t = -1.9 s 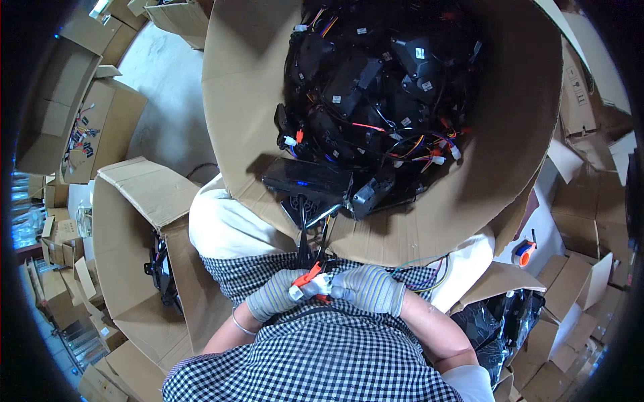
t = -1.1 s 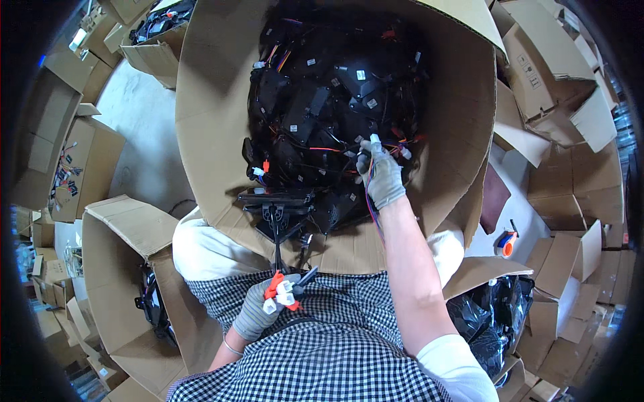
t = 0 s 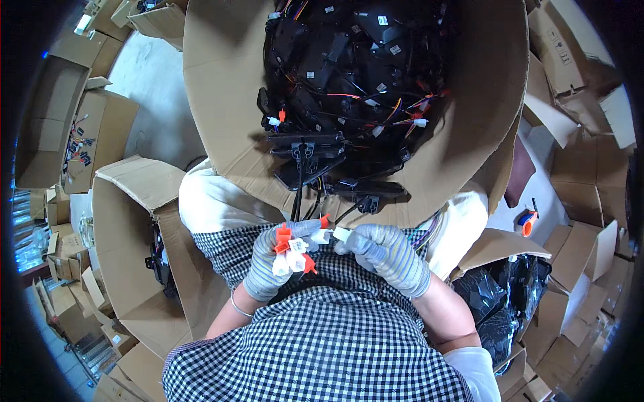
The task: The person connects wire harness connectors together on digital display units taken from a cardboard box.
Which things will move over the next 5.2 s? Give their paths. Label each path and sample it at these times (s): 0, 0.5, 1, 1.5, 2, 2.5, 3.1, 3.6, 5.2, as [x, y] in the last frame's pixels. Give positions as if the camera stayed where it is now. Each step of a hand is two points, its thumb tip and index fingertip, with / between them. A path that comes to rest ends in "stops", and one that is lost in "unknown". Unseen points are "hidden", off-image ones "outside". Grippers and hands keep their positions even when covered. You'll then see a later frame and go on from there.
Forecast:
bunch of black display units with red and white connectors: [307, 176] [309, 174] [307, 176] [309, 169] [305, 167] [320, 167] [294, 174] [302, 177] [279, 174]
test cable with white plug and coloured wires: [342, 234] [322, 259] [312, 266] [397, 118] [373, 168] [380, 222] [329, 235] [309, 243] [318, 156]
left hand: [303, 249]/[310, 224] [310, 278]/[316, 257] [297, 282]/[301, 271] [300, 260]/[312, 246] [262, 212]/[287, 192] [283, 224]/[291, 197] [248, 233]/[263, 204] [279, 253]/[284, 233] [297, 233]/[308, 220]
right hand: [351, 241]/[341, 248] [334, 258]/[328, 276] [316, 264]/[322, 277] [397, 115]/[387, 119] [371, 175]/[360, 177] [313, 226]/[311, 216] [337, 241]/[326, 248] [318, 246]/[310, 255] [323, 163]/[324, 157]

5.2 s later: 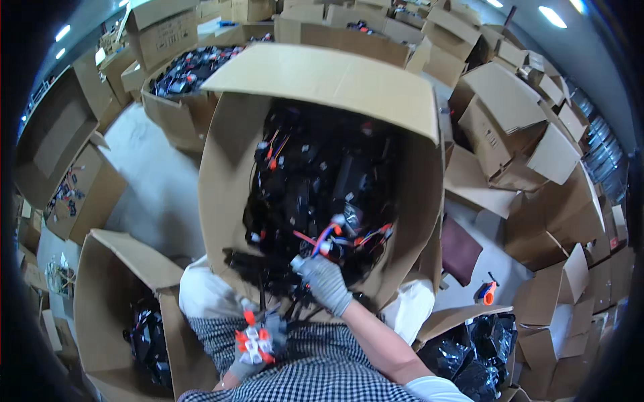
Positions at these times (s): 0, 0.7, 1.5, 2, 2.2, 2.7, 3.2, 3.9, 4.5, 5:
bunch of black display units with red and white connectors: [267, 276] [276, 278] [281, 280] [280, 279] [279, 282] [282, 287] [286, 283] [283, 279] [276, 276] [283, 279]
test cable with white plug and coloured wires: [298, 264] [291, 342] [290, 315] [291, 316] [301, 331] [300, 333] [299, 336] [350, 219] [286, 326] [294, 313]
left hand: [282, 322]/[289, 313] [246, 302]/[254, 294] [275, 322]/[274, 312] [274, 325]/[279, 315] [271, 319]/[276, 314] [276, 336]/[281, 328] [280, 341]/[281, 329] [267, 339]/[276, 327] [254, 313]/[272, 297] [277, 338]/[284, 328]
right hand: [302, 269]/[303, 265] [294, 348]/[302, 346] [304, 316]/[302, 316] [298, 326]/[296, 321] [311, 332]/[310, 331] [305, 332]/[305, 331] [299, 336]/[303, 335] [345, 225]/[337, 225] [296, 328]/[298, 326] [301, 314]/[302, 315]

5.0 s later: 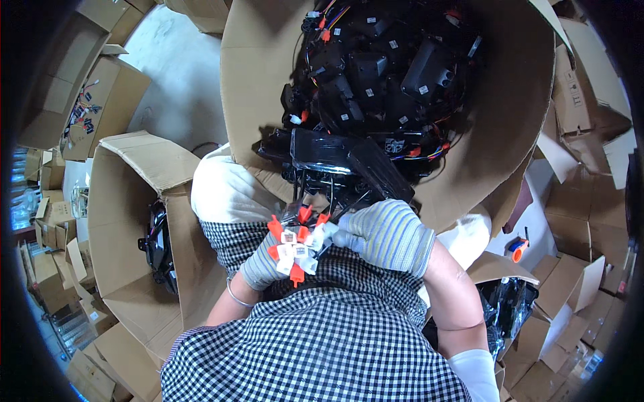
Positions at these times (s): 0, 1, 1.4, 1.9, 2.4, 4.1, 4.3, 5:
bunch of black display units with red and white connectors: [322, 179] [316, 180] [309, 182] [299, 167] [335, 168] [325, 180] [324, 179] [339, 186]
test cable with white plug and coloured wires: [332, 231] [364, 167] [323, 134] [330, 172] [409, 198] [431, 164] [427, 152] [326, 265]
left hand: [304, 255]/[314, 243] [281, 238]/[303, 271] [265, 231]/[303, 259] [271, 197]/[302, 196] [300, 218]/[338, 224] [239, 237]/[264, 239] [234, 247]/[244, 221] [293, 249]/[311, 230]
right hand: [341, 235]/[341, 234] [374, 177]/[367, 183] [325, 139]/[322, 144] [344, 187]/[340, 173] [411, 212]/[389, 209] [428, 160]/[424, 160] [427, 157]/[418, 156] [333, 271]/[328, 265]

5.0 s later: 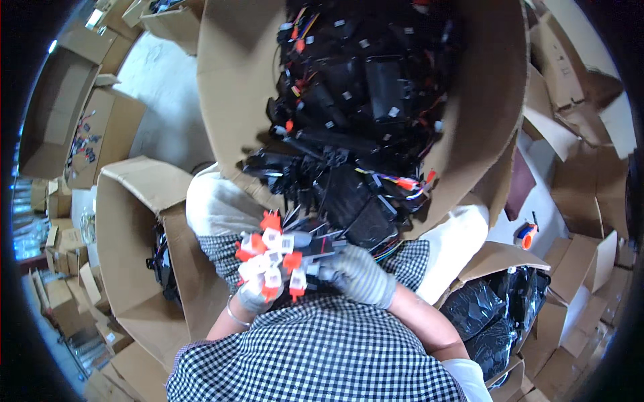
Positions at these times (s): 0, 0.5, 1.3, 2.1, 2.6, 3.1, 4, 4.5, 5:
bunch of black display units with red and white connectors: [317, 191] [313, 192] [326, 189] [322, 180] [321, 174] [322, 169] [324, 180] [314, 171] [317, 173]
test cable with white plug and coloured wires: [314, 269] [323, 264] [325, 276] [476, 173] [390, 250] [338, 270] [347, 250] [354, 241] [347, 237]
left hand: [277, 256]/[294, 236] [295, 245]/[299, 229] [285, 266]/[294, 268] [273, 247]/[288, 229] [292, 241]/[305, 222] [307, 239]/[313, 223] [303, 241]/[317, 228] [321, 243]/[337, 224] [321, 241]/[330, 223]
right hand: [322, 275]/[316, 270] [334, 272]/[337, 253] [334, 280]/[337, 274] [463, 189]/[442, 191] [333, 261]/[326, 246] [334, 266]/[339, 259] [359, 255]/[355, 252] [357, 248]/[353, 249] [351, 228]/[342, 228]

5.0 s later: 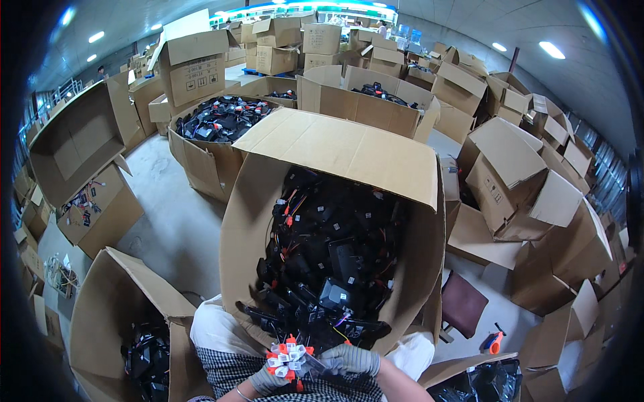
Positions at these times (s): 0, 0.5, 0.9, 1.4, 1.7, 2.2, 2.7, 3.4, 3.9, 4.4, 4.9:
bunch of black display units with red and white connectors: [300, 320] [294, 319] [297, 328] [307, 331] [311, 333] [303, 327] [306, 330] [307, 323] [289, 329] [159, 319] [112, 338]
test cable with white plug and coloured wires: [322, 364] [345, 303] [378, 312] [361, 320] [365, 324] [335, 370] [322, 386] [412, 354] [450, 374] [412, 351] [371, 345]
black display unit with wire harness: [335, 295] [335, 293] [363, 290] [354, 299] [363, 302] [341, 331] [341, 331] [354, 323] [333, 356] hidden hidden
left hand: [301, 367]/[308, 354] [301, 371]/[318, 363] [302, 376]/[319, 368] [302, 359]/[316, 366] [297, 374]/[310, 365] [277, 358]/[287, 353] [281, 375]/[293, 369] [283, 365]/[288, 369] [223, 315]/[226, 296] [116, 310]/[112, 287] [122, 325]/[102, 314]
right hand: [325, 357]/[318, 358] [340, 307]/[349, 303] [370, 306]/[370, 293] [363, 313]/[356, 304] [367, 317]/[363, 307] [337, 367]/[331, 360] [321, 385]/[323, 386] [416, 364]/[402, 364] [453, 374]/[437, 378] [420, 354]/[413, 350] [374, 352]/[367, 350]

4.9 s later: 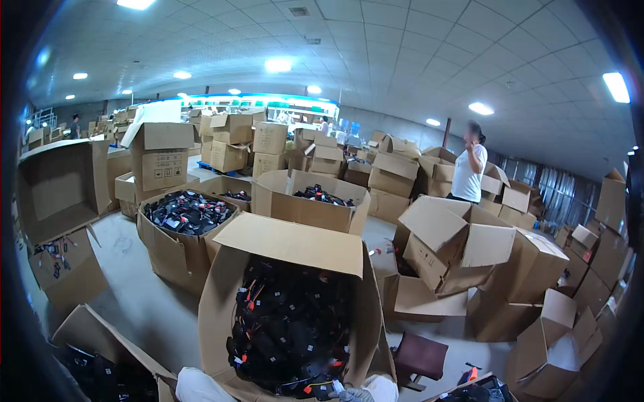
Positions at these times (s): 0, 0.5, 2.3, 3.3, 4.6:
bunch of black display units with red and white connectors: [101, 377] [113, 399] [126, 401] stops
test cable with white plug and coloured wires: [338, 387] [325, 390] [346, 389] [335, 399] hidden
left hand: [111, 368]/[93, 353] [131, 399]/[109, 389] outside outside outside
right hand: [342, 392]/[336, 392] [332, 395]/[326, 397] [346, 395]/[347, 391] outside/[335, 401] outside

